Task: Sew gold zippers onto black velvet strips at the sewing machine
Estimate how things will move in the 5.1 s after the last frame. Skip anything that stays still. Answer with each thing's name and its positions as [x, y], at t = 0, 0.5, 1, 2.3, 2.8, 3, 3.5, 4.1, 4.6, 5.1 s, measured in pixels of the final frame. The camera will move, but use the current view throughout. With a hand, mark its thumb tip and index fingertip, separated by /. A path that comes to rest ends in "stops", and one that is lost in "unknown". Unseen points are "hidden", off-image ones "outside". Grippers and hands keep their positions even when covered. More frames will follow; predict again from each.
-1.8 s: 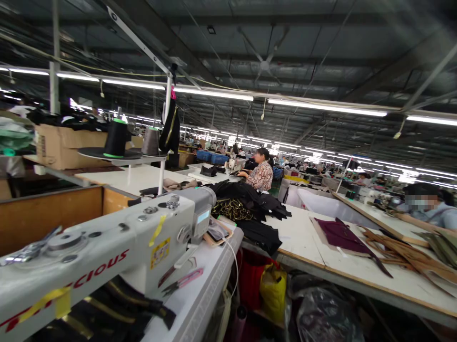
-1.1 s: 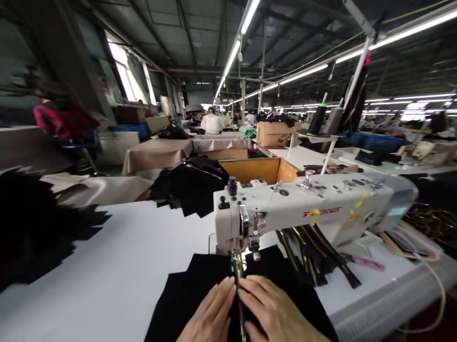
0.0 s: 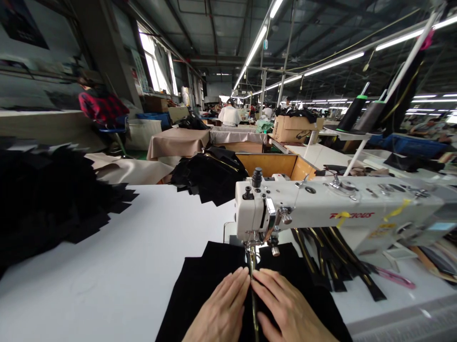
black velvet piece with gold zipper: [253, 293] [253, 292] [253, 288] [255, 300] [258, 317] [258, 315] [257, 309] [254, 288] [251, 272] [252, 267]
left hand: [229, 308]/[253, 280] [230, 308]/[254, 280] [236, 291]/[256, 266] [238, 286]/[256, 268] outside outside/[261, 338] outside/[265, 338] [239, 339]/[261, 321] [216, 334]/[255, 291] [219, 322]/[256, 284]
right hand: [264, 310]/[249, 282] [264, 310]/[249, 282] [267, 293]/[247, 268] [268, 288]/[252, 268] outside outside outside [260, 303]/[247, 285] [259, 293]/[249, 268] [264, 297]/[251, 272]

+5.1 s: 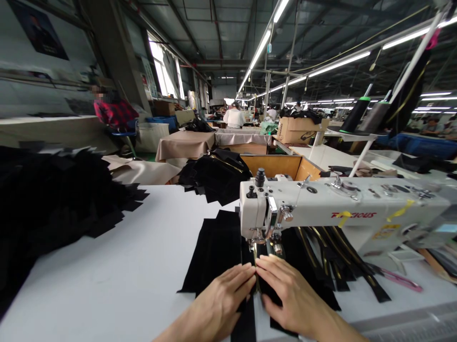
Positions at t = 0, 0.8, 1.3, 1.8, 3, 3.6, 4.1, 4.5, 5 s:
black velvet piece with gold zipper: [256, 264] [255, 261] [255, 261] [255, 256] [238, 243] [238, 239] [237, 240] [237, 240] [236, 235]
left hand: [225, 315]/[259, 281] [231, 301]/[261, 277] [228, 312]/[258, 280] [223, 319]/[259, 279] [238, 263]/[251, 260] [239, 271]/[250, 276] [239, 271]/[253, 273] [241, 270]/[254, 274] [241, 263]/[253, 265]
right hand: [267, 293]/[254, 269] [318, 245]/[302, 234] [294, 229]/[286, 226] [269, 284]/[252, 276] [258, 273]/[253, 276] [272, 262]/[263, 272] [270, 261]/[260, 267] [266, 267]/[257, 271] [268, 265]/[256, 259]

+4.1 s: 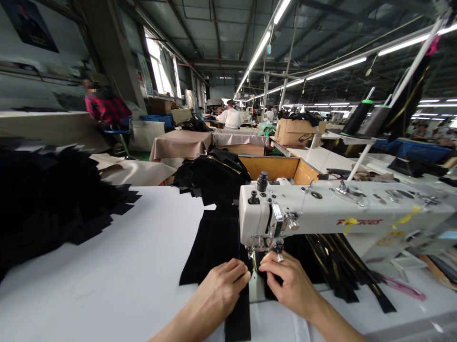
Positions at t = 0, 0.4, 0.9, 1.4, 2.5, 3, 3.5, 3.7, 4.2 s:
black velvet piece with gold zipper: [236, 247] [236, 247] [235, 241] [234, 240] [234, 240] [234, 238] [234, 237] [233, 236] [232, 232]
left hand: [238, 280]/[253, 283] [240, 280]/[254, 284] [240, 272]/[253, 274] [240, 270]/[253, 271] [242, 272]/[251, 273] [242, 268]/[252, 271] [243, 271]/[252, 267] [246, 272]/[254, 266] [245, 267]/[251, 267]
right hand: [271, 270]/[260, 276] [267, 276]/[257, 280] [269, 273]/[256, 267] [267, 272]/[255, 267] [272, 267]/[258, 269] [270, 266]/[256, 264] [270, 263]/[258, 264] [269, 261]/[259, 266] [275, 257]/[266, 260]

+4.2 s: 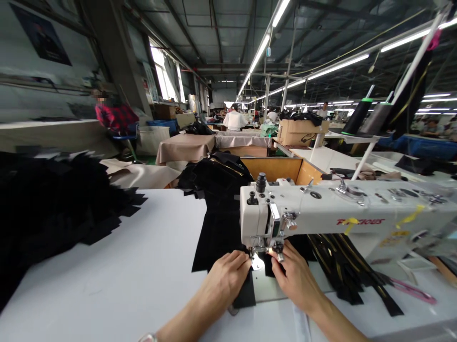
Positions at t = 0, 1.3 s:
black velvet piece with gold zipper: [234, 233] [220, 232]
left hand: [247, 267]/[253, 268] [228, 253]/[231, 255]
right hand: [277, 258]/[268, 261] [263, 269]/[261, 253]

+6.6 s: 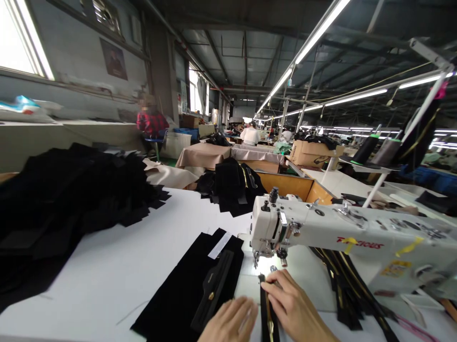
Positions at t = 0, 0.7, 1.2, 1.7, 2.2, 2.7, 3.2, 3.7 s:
black velvet panel with white label: [196, 288] [220, 281] [222, 279] [222, 277] [221, 276] [223, 273] stops
gold zipper on black tape: [268, 312] [259, 306] [259, 301] [260, 301] [260, 301] [261, 297] stops
left hand: [247, 325]/[255, 309] [243, 297]/[254, 296] [240, 296]/[256, 275] [241, 292]/[257, 272] [240, 293]/[258, 272] [242, 290]/[262, 270] [246, 283]/[264, 267] [245, 282]/[264, 268]
right hand: [276, 289]/[261, 291] [265, 289]/[258, 293] [266, 289]/[258, 291] [265, 288]/[258, 292] [266, 287]/[257, 290] [268, 284]/[257, 278] [269, 280]/[258, 273] [270, 279]/[258, 271]

